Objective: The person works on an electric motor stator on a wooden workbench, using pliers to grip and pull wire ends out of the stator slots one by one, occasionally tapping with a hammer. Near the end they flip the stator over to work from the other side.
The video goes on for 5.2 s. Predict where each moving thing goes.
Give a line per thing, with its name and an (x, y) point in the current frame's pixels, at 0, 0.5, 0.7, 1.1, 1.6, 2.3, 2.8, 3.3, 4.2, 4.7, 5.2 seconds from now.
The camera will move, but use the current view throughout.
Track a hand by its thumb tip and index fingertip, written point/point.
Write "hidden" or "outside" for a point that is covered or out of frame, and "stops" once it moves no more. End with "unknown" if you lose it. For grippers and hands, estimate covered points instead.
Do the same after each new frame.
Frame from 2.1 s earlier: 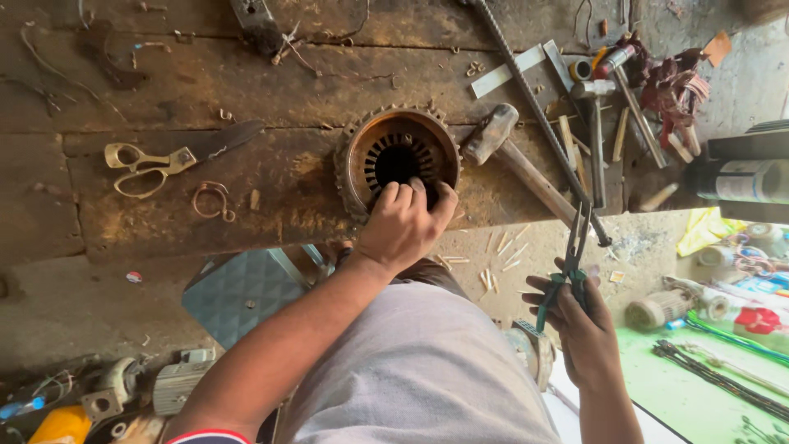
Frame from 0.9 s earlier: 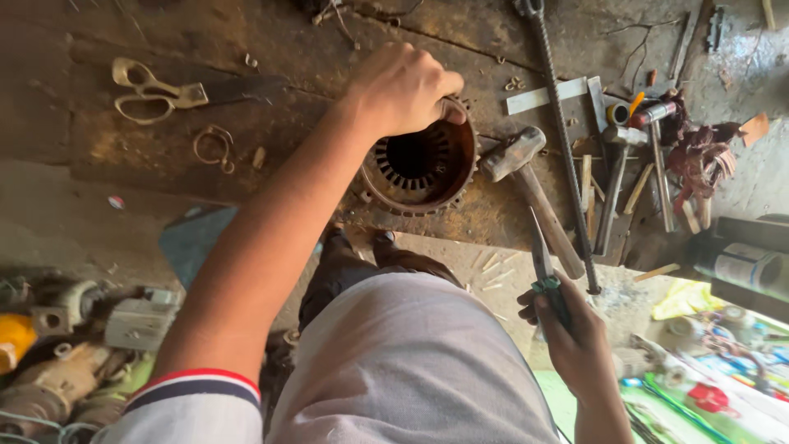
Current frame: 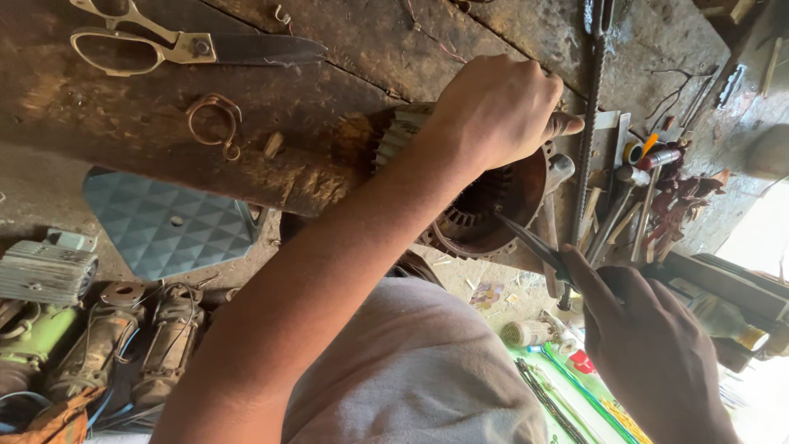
finned motor stator housing: (475, 185) (476, 185) (475, 183) (475, 181) (476, 179) stops
green-handled long-nose pliers: (552, 257) (556, 250) (563, 245) (563, 250) (553, 260) (549, 262) (540, 268) (551, 251) (543, 245) (532, 243) (533, 243)
left hand: (574, 126)/(513, 116) (572, 122)/(508, 122) (580, 125)/(508, 123) (583, 124)/(509, 118) (531, 92)/(520, 116) (580, 112)/(532, 112) (551, 97)/(514, 109) (560, 96)/(526, 96) (567, 111)/(516, 106) (563, 105)/(522, 100) (563, 108)/(529, 98)
right hand: (592, 300)/(569, 252) (610, 297)/(566, 233) (629, 285)/(577, 224) (580, 285)/(572, 243) (545, 281)/(545, 302) (560, 294)/(545, 299) (540, 296)/(549, 262) (574, 289)/(568, 238) (557, 276)/(559, 233) (552, 272)/(547, 222) (527, 262)/(529, 273)

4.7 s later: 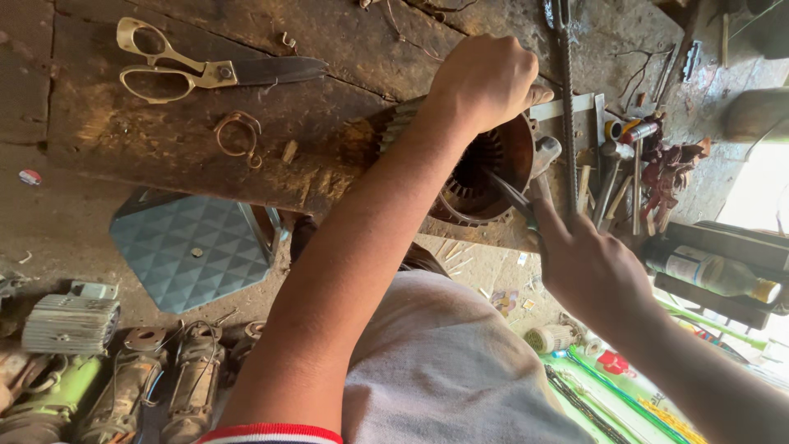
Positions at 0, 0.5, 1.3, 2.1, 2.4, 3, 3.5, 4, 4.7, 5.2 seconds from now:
finned motor stator housing: (471, 160) (468, 163) (460, 160) (374, 135) (373, 129) (428, 136) (448, 144) (455, 149) (463, 156) (453, 155)
green-handled long-nose pliers: (530, 215) (531, 217) hidden (563, 281) (552, 266) (567, 227) (543, 195) (540, 190) (522, 218) (524, 243)
left hand: (537, 91)/(500, 91) (538, 93)/(507, 89) (536, 99)/(487, 91) (451, 86)/(424, 73) (432, 46)/(400, 50) (481, 88)/(439, 68) (507, 101)/(450, 82) (512, 101)/(455, 85) (518, 107)/(463, 99) (513, 109)/(464, 87)
right hand: (553, 237)/(541, 194) (529, 235)/(533, 245) (687, 317)/(676, 310) (550, 308)/(571, 277) (542, 291)/(558, 265) (580, 249)/(579, 211) (568, 221)/(541, 182) (568, 206)/(532, 164) (518, 248)/(517, 221) (523, 265)/(520, 242)

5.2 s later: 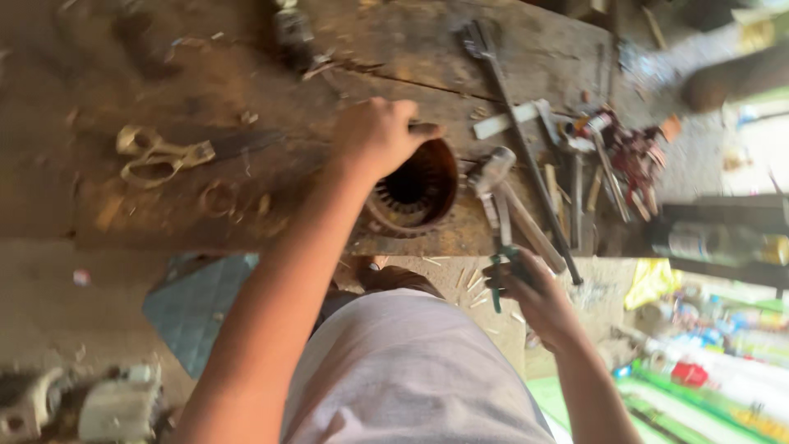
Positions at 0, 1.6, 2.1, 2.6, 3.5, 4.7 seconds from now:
finned motor stator housing: (407, 183) (335, 155) hidden hidden (409, 172) (415, 179)
green-handled long-nose pliers: (502, 250) (541, 249) (523, 258) (529, 260) (494, 226) (487, 204)
left hand: (446, 132)/(404, 124) (342, 85)/(316, 94) unknown
right hand: (504, 272)/(499, 251) (540, 269)/(545, 245) (521, 279)/(525, 257) (524, 280)/(529, 256) (528, 252)/(501, 213) (517, 216)/(495, 193)

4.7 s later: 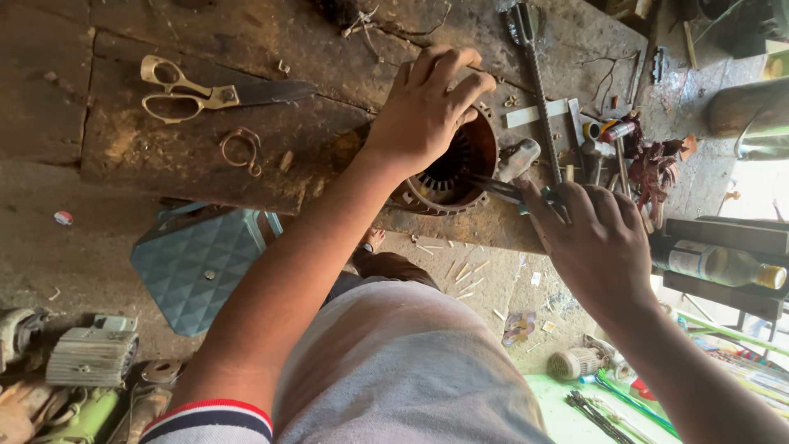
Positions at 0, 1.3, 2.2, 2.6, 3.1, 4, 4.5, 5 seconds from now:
green-handled long-nose pliers: (518, 195) (523, 196) (530, 199) (527, 193) (529, 187) (532, 198) (529, 198) (511, 255)
left hand: (468, 109)/(480, 90) (474, 111)/(474, 91) (475, 108)/(471, 80) (483, 110)/(481, 77) (479, 105)/(480, 73) (485, 105)/(474, 96) (488, 105)/(476, 101) (478, 107)/(478, 95)
right hand: (547, 211)/(529, 185) (548, 211)/(524, 185) (531, 216)/(525, 215) (570, 210)/(523, 177) (544, 206)/(525, 186) (565, 228)/(543, 211) (572, 229)/(572, 213) (511, 278)/(508, 268)

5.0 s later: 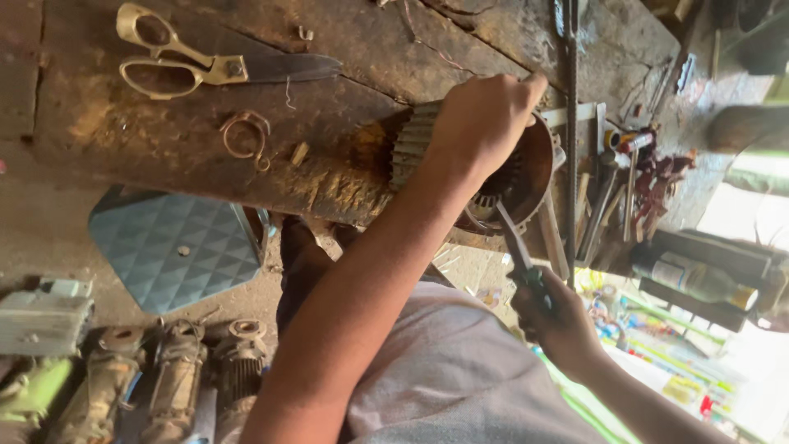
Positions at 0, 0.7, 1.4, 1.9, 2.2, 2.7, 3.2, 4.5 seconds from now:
finned motor stator housing: (478, 168) (482, 163) (479, 164) (468, 158) (458, 156) (470, 156) stops
green-handled long-nose pliers: (528, 269) (552, 207) (549, 220) (563, 267) (515, 293) (563, 230) (560, 151) (560, 151)
small metal-handled hammer: (604, 197) (604, 197) (604, 197) (604, 197) (604, 197) (604, 197) (582, 170) (567, 182)
left hand: (515, 105)/(517, 91) (530, 104)/(514, 92) (532, 102)/(516, 92) (520, 109)/(509, 84) (518, 157)/(530, 152) (458, 178)/(460, 165) (272, 306)/(268, 299) (312, 192)/(305, 165)
right hand: (523, 291)/(518, 278) (588, 238)/(563, 192) (545, 239)/(541, 254) (546, 283)/(539, 258) (505, 303)/(500, 289) (545, 241)/(564, 223) (557, 198)/(572, 193) (549, 205)/(560, 170)

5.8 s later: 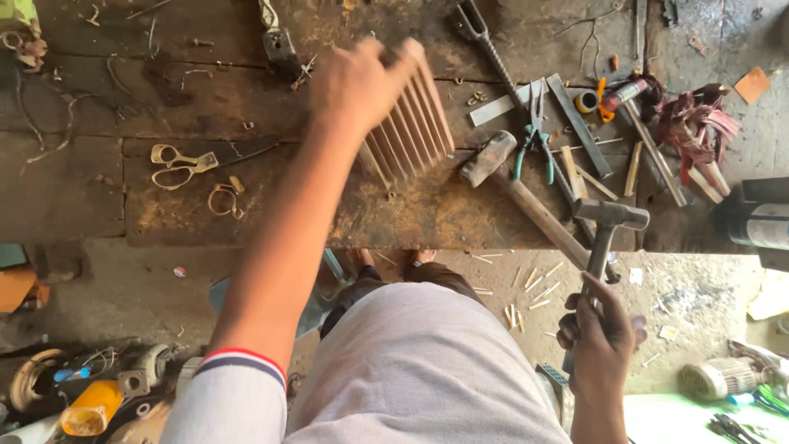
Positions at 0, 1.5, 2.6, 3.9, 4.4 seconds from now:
finned motor stator housing: (401, 123) (382, 197) (379, 213) (398, 205) (398, 205)
small metal-handled hammer: (599, 259) (571, 198) (569, 243) (522, 266) (474, 233)
left hand: (408, 58)/(371, 76) (410, 234)/(391, 229) (378, 177)/(370, 179) (399, 160)/(383, 166) (340, 158)/(344, 151)
right hand: (584, 309)/(593, 281) (573, 239)/(575, 207) (559, 293)/(571, 257) (525, 332)/(534, 287) (497, 283)/(501, 249)

